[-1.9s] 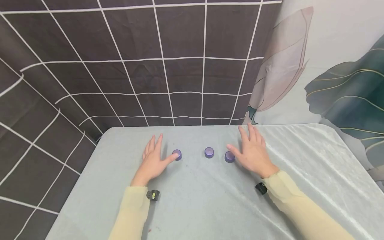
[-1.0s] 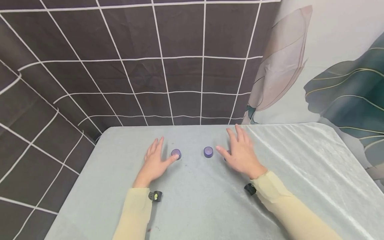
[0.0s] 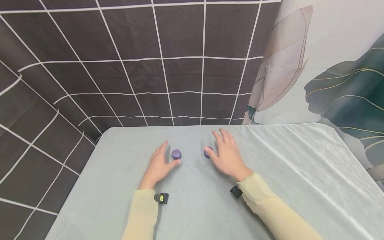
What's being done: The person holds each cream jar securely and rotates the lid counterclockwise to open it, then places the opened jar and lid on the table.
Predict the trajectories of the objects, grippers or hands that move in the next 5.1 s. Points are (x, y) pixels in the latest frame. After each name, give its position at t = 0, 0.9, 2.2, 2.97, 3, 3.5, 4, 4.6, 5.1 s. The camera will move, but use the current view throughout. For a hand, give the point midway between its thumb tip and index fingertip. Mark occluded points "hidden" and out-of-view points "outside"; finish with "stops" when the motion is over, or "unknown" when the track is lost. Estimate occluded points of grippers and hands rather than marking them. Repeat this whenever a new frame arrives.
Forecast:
right hand: (212, 140) (201, 143) (191, 147) (189, 146) (189, 146) (186, 146) (184, 146) stops

